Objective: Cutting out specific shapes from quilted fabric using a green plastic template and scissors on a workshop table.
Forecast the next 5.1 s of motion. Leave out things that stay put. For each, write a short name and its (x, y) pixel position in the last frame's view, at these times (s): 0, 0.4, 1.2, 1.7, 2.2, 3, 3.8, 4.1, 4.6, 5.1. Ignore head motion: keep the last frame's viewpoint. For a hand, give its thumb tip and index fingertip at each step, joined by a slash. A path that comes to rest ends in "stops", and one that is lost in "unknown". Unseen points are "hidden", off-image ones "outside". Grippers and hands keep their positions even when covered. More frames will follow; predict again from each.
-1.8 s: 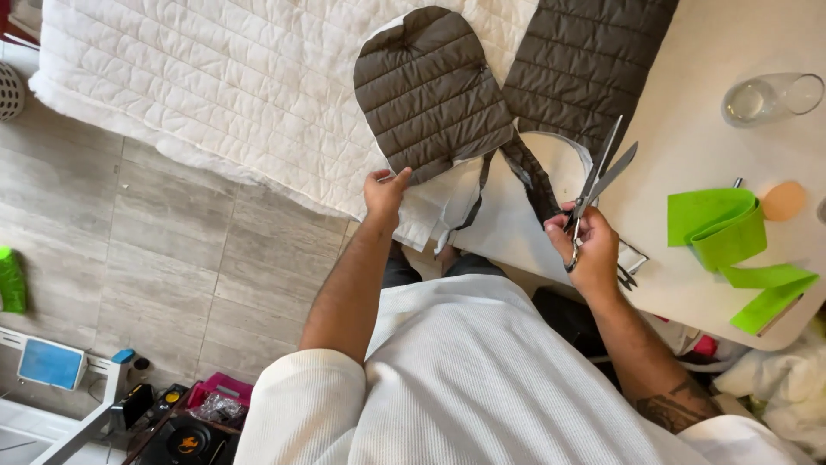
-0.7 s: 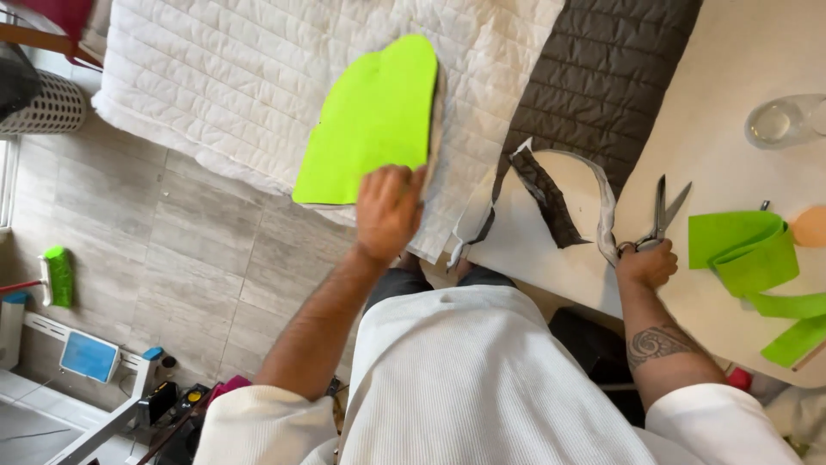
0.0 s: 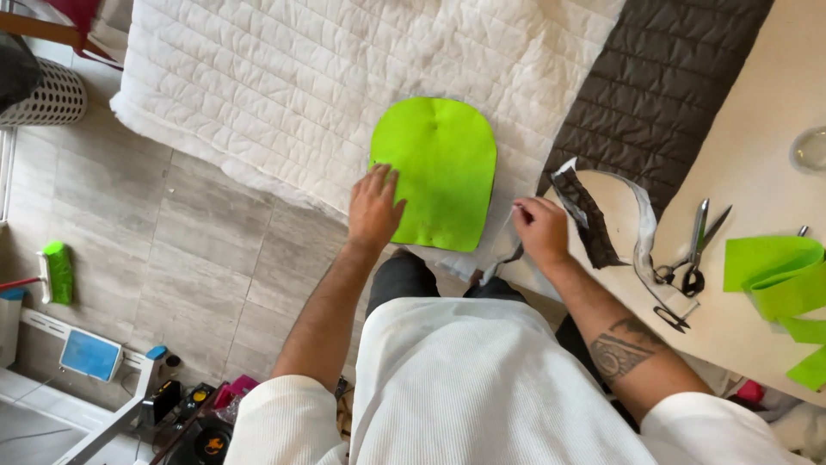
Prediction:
green arch-shaped template: (435, 172) (438, 186) (438, 189) (436, 184) (439, 175) (413, 182) (425, 171) (422, 184) (423, 180) (433, 187)
left hand: (405, 200)/(399, 171) (430, 190)/(430, 112) (425, 185)/(422, 115) (399, 215)/(400, 201) (377, 187)/(363, 145) (376, 180)/(355, 144) (401, 154)/(396, 119) (430, 138)/(435, 108) (430, 144)/(445, 109) (448, 154)/(461, 122)
right hand: (515, 208)/(513, 203) (439, 146)/(439, 130) (440, 142)/(445, 141) (432, 139)/(435, 132) (379, 157)/(378, 155) (580, 160)/(580, 157) (550, 171)/(553, 171) (444, 179)/(441, 168) (440, 150)/(446, 145) (459, 161)/(459, 163)

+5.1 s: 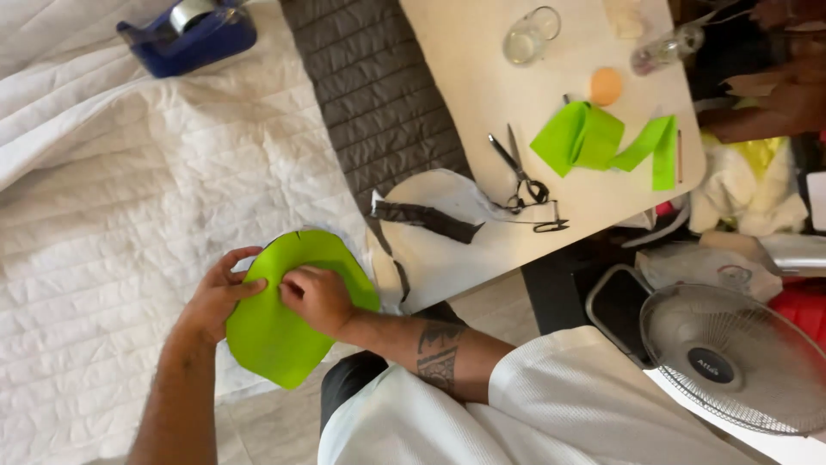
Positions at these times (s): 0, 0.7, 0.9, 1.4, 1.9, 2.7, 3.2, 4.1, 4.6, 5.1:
green arch-shaped template: (294, 307) (283, 269) (287, 266) (289, 261) (293, 262) (277, 271) (269, 302) (53, 378) (114, 328) (114, 329)
left hand: (269, 287)/(261, 250) (277, 346)/(254, 333) (325, 356)/(322, 358) (331, 322)/(322, 329) (328, 318)/(318, 332) (298, 323)/(275, 355) (265, 372)/(265, 377) (125, 392)/(119, 400) (167, 381)/(134, 411) (262, 353)/(239, 349)
right hand: (281, 284)/(283, 286) (562, 82)/(561, 90) (479, 134)/(479, 134) (333, 320)/(328, 317) (336, 320)/(335, 310) (574, 97)/(574, 94) (480, 200)/(482, 210) (435, 262)/(433, 264) (399, 286)/(396, 285) (357, 293)/(364, 278)

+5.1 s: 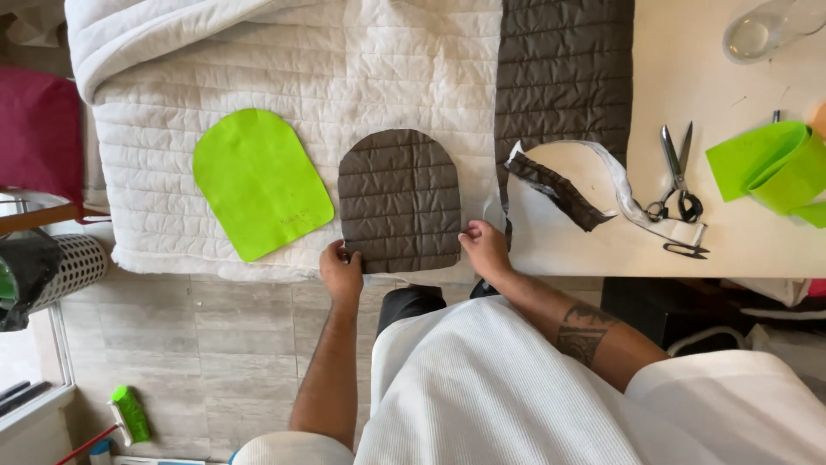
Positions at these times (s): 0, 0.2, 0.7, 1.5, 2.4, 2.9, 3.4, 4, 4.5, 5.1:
metal scissors with black handles: (679, 182) (679, 182) (678, 182) (705, 167) (482, 237) (478, 239) (497, 229) (479, 224) (489, 226) (704, 170)
left hand: (357, 254)/(341, 242) (357, 252)/(338, 235) (440, 267)/(435, 238) (445, 252)/(432, 223) (463, 244)/(456, 215) (462, 245)/(455, 216) (460, 242)/(455, 214) (459, 243)/(454, 217) (460, 242)/(456, 216) (449, 244)/(441, 216)
right hand: (459, 236)/(469, 225) (487, 249)/(486, 242) (662, 210)/(695, 195) (684, 193)/(694, 183) (474, 265)/(487, 260) (469, 257)/(480, 253) (485, 254)/(497, 254) (470, 238)/(481, 231) (480, 238)/(489, 240) (679, 195)/(715, 179)

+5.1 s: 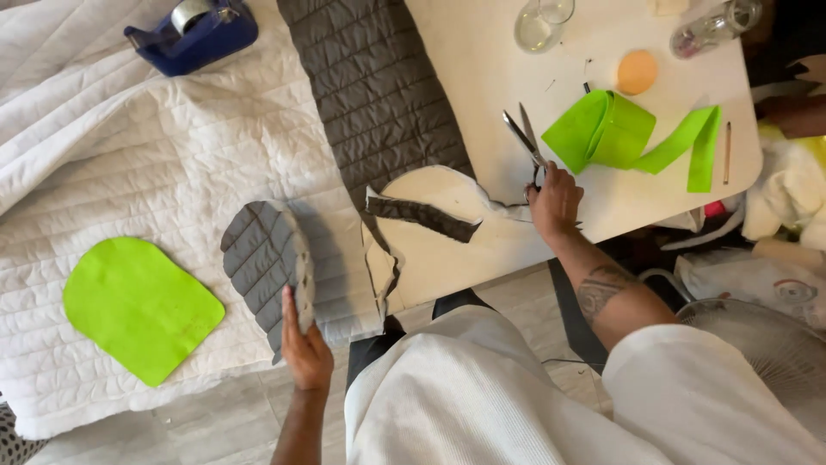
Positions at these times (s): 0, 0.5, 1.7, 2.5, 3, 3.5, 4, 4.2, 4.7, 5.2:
brown quilted arch-shaped piece: (268, 267) (377, 234) (608, 117) stops
narrow green strip template: (692, 142) (692, 142) (692, 142) (692, 142) (692, 142) (669, 160) (683, 139) (639, 141) (601, 176) (518, 246)
large white and brown quilted fabric: (174, 161) (174, 161) (174, 161) (174, 161) (174, 161) (213, 152) (246, 163) (253, 157) (262, 156) (255, 173)
left hand: (304, 319)/(285, 297) (384, 291)/(386, 273) (418, 325)/(405, 305) (302, 337)/(272, 319) (285, 292)/(267, 269) (378, 246)/(359, 223) (382, 150)/(337, 147) (454, 91)/(445, 53) (464, 163)/(450, 131) (290, 273)/(251, 270)
right hand: (528, 185)/(549, 163) (485, 216)/(492, 200) (535, 189)/(540, 175) (418, 238)/(409, 233) (430, 287)/(431, 294) (637, 187)/(653, 186) (719, 167)/(722, 158) (687, 180)/(686, 177) (650, 211)/(649, 213) (527, 242)/(531, 230)

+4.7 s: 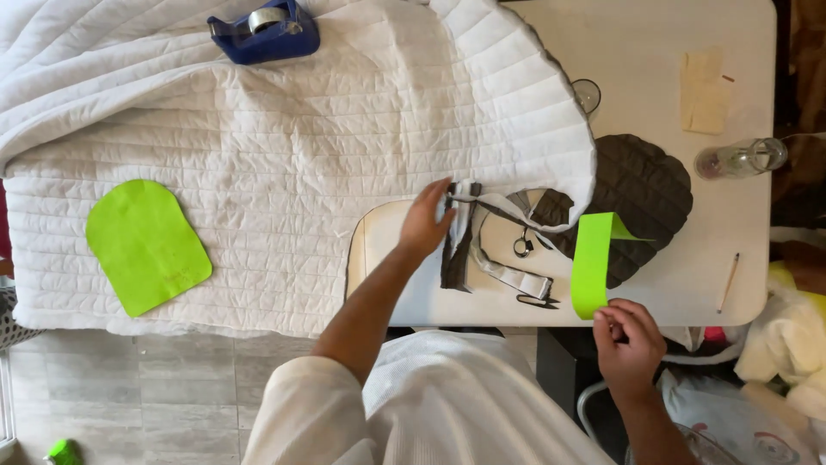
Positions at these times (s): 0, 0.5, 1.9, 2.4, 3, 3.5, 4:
green arch-shaped template: (146, 247) (146, 247) (146, 247) (146, 247) (146, 247) (79, 253) outside
narrow green strip template: (592, 262) (475, 303) (441, 365) (424, 328) (430, 332) (441, 326) (412, 334)
blue tape dispenser: (266, 32) (266, 32) (249, 31) (204, 175) (144, 205) (132, 218) (132, 218)
large white and brown quilted fabric: (277, 149) (277, 159) (280, 133) (280, 133) (259, 155) (249, 158) (249, 158)
left hand: (452, 210)/(449, 177) (276, 255)/(243, 242) (216, 35)/(224, 27) (220, 214)/(190, 197) (171, 240)/(127, 223) (112, 244)/(63, 251) (39, 209)/(1, 172)
right hand: (603, 311)/(602, 313) (483, 301)/(490, 291) (441, 378)/(449, 369) (411, 317)/(418, 313) (410, 319)/(417, 314) (418, 315)/(427, 309) (393, 320)/(398, 318)

